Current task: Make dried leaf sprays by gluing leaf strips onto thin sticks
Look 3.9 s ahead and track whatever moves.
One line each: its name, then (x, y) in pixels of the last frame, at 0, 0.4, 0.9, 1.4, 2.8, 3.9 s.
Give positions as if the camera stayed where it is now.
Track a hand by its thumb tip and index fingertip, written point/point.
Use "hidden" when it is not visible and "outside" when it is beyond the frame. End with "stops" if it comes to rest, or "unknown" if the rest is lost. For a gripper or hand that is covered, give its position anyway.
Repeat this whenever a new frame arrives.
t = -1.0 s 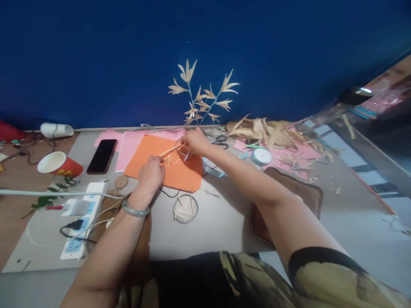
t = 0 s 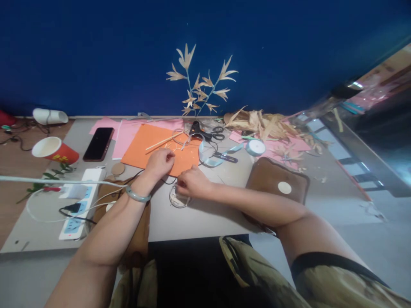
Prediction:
pale dried leaf strip sprig: (178, 188) (183, 163) (190, 155) (184, 150) (182, 147) (181, 146)
left hand: (173, 158)/(175, 158) (188, 159)/(186, 158) (190, 161)/(186, 161) (186, 157)/(181, 159) (186, 156)/(181, 157) (187, 152)/(184, 155)
right hand: (179, 186)/(182, 187) (186, 165)/(189, 167) (189, 153)/(190, 156) (197, 152)/(195, 154) (202, 164)/(203, 163) (186, 154)/(191, 153)

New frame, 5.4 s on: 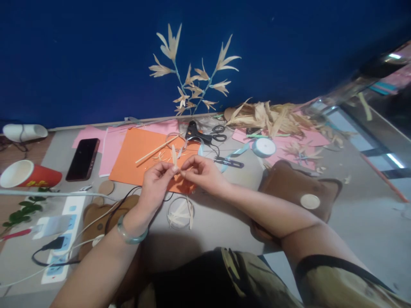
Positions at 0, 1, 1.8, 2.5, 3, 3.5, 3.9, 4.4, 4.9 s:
pale dried leaf strip sprig: (175, 157) (182, 160) (177, 156) (186, 160) (186, 158) (187, 159) (186, 160) (171, 151) (167, 151)
loose light blue ribbon: (202, 151) (202, 151) (202, 151) (202, 151) (202, 151) (202, 151) (202, 151) (202, 151) (207, 162)
left hand: (179, 167)/(177, 170) (181, 172)/(180, 172) (181, 169)/(176, 171) (184, 173)/(184, 175) (184, 173)/(182, 171) (184, 172)/(181, 171) (183, 172)/(180, 172) (174, 165)/(169, 164) (171, 165)/(167, 163)
right hand: (179, 172)/(185, 170) (181, 169)/(184, 175) (195, 198)/(191, 189) (183, 167)/(188, 170) (184, 164)/(190, 169) (184, 163)/(190, 168) (185, 160)/(192, 167) (206, 165)/(207, 160) (198, 140)/(200, 134)

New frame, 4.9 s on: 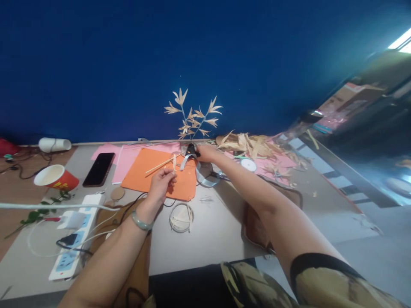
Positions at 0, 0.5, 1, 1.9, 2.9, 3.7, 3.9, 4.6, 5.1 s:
black hot glue gun: (192, 151) (203, 141) (207, 142) (193, 154) (193, 165) (192, 168) stops
loose light blue ribbon: (203, 176) (202, 171) (200, 193) (198, 200) stops
right hand: (196, 158)/(198, 153) (209, 152)/(212, 141) (202, 152)/(204, 142) (194, 168)/(194, 168) (196, 175)/(198, 180) (194, 177)/(196, 182) (194, 177)/(195, 181) (194, 176)/(191, 176) (194, 177)/(191, 176)

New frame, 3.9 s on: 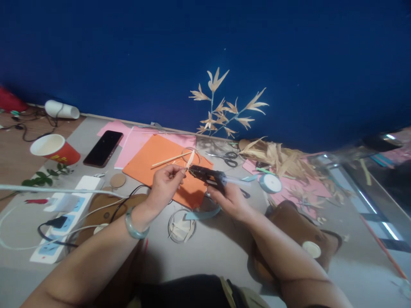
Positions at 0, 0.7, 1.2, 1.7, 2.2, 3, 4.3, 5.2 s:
pale dried leaf strip sprig: (190, 160) (190, 160) (190, 160) (190, 160) (189, 160) (192, 161) (204, 172) (205, 174)
black hot glue gun: (209, 177) (210, 177) (209, 178) (209, 179) (210, 176) (215, 171) (225, 161) (225, 161)
left hand: (185, 169)/(185, 171) (185, 170)/(186, 172) (185, 170)/(185, 172) (185, 171)/(185, 172) (185, 171)/(185, 172) (186, 173)/(186, 172) (202, 183)/(197, 185) (203, 188)/(198, 183)
right hand: (209, 187)/(208, 191) (209, 186)/(204, 184) (208, 187)/(204, 184) (209, 188)/(206, 188) (210, 186)/(209, 188) (215, 181)/(215, 192) (204, 176)/(202, 179) (204, 177)/(205, 183)

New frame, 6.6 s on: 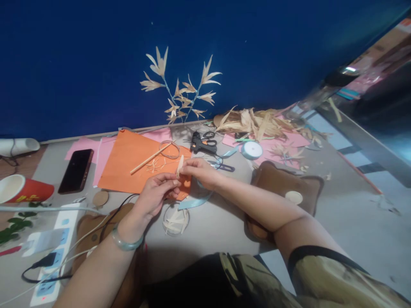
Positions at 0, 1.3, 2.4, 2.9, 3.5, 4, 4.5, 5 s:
pale dried leaf strip sprig: (180, 165) (177, 164) (147, 155) (126, 151) (130, 151) (147, 153) (147, 154) (153, 156)
left hand: (181, 182)/(178, 178) (180, 181)/(176, 177) (156, 170)/(154, 166) (138, 164)/(135, 161) (143, 163)/(139, 161) (155, 166)/(153, 164) (158, 165)/(156, 167) (161, 168)/(158, 170)
right hand: (179, 171)/(180, 175) (180, 159)/(180, 166) (239, 148)/(237, 157) (190, 183)/(190, 181) (163, 159)/(163, 158) (161, 152)/(168, 155) (167, 162)/(166, 158) (165, 168)/(164, 169)

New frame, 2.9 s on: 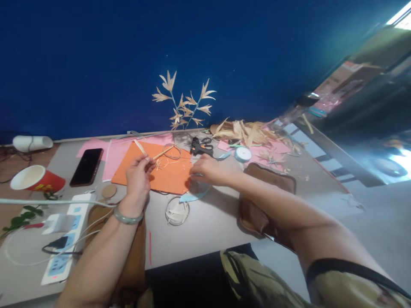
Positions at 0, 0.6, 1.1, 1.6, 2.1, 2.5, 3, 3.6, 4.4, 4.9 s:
pale dried leaf strip sprig: (140, 147) (143, 148) (156, 150) (156, 151) (162, 152) (163, 153) (168, 153) (168, 154) (173, 155) (174, 155)
left hand: (149, 158)/(145, 156) (153, 158)/(149, 156) (163, 161)/(160, 160) (165, 160)/(163, 162) (168, 162)/(165, 164) (170, 162)/(166, 165) (172, 163)/(169, 166) (172, 164)/(170, 165) (176, 166)/(172, 167) (176, 167)/(173, 167)
right hand: (191, 177)/(191, 177) (167, 159)/(167, 157) (170, 148)/(174, 152) (173, 157)/(172, 155) (171, 162)/(170, 164) (171, 162)/(172, 163) (172, 160)/(176, 163) stops

